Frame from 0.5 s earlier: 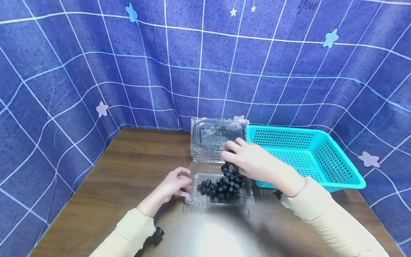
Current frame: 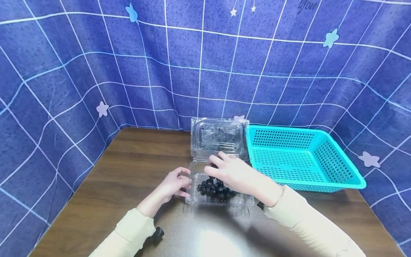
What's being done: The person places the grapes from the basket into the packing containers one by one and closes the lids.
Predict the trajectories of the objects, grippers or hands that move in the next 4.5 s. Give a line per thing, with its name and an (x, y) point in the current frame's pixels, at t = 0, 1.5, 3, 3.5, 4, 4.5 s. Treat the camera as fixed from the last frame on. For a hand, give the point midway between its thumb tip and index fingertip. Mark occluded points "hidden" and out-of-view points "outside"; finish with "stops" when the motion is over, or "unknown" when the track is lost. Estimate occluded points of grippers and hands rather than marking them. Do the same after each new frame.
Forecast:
bunch of dark grapes: (215, 186) (206, 184) (202, 182) stops
right hand: (211, 173) (196, 188) (221, 174) (238, 172) (253, 175) (261, 187)

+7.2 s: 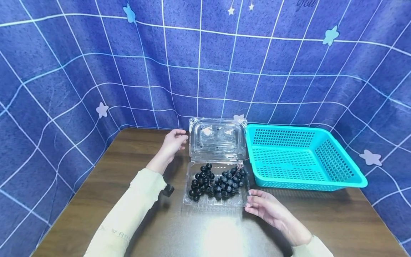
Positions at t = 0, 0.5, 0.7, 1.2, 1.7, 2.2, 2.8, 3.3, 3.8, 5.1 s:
clear plastic clamshell container: (217, 166) (217, 166) (217, 166) (216, 165) (216, 165) (216, 166) (216, 167) (216, 170) (216, 172) (215, 176)
left hand: (182, 135) (185, 124) (185, 123) (187, 120) (186, 121) (186, 125) (185, 133) (184, 146) (183, 155) (181, 173)
right hand: (244, 196) (244, 196) (244, 196) (242, 195) (242, 194) (242, 194) (242, 194) (241, 193) (243, 187) (237, 183)

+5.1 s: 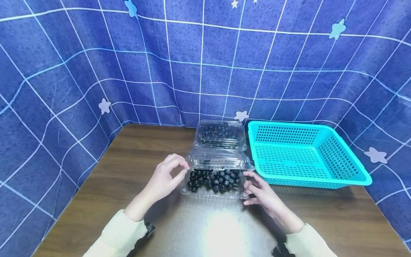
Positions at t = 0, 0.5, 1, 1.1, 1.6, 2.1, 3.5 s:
left hand: (183, 169) (181, 184) (181, 191) (181, 191) (181, 193) (180, 190) (181, 186)
right hand: (239, 180) (240, 181) (244, 182) (244, 181) (241, 189) stops

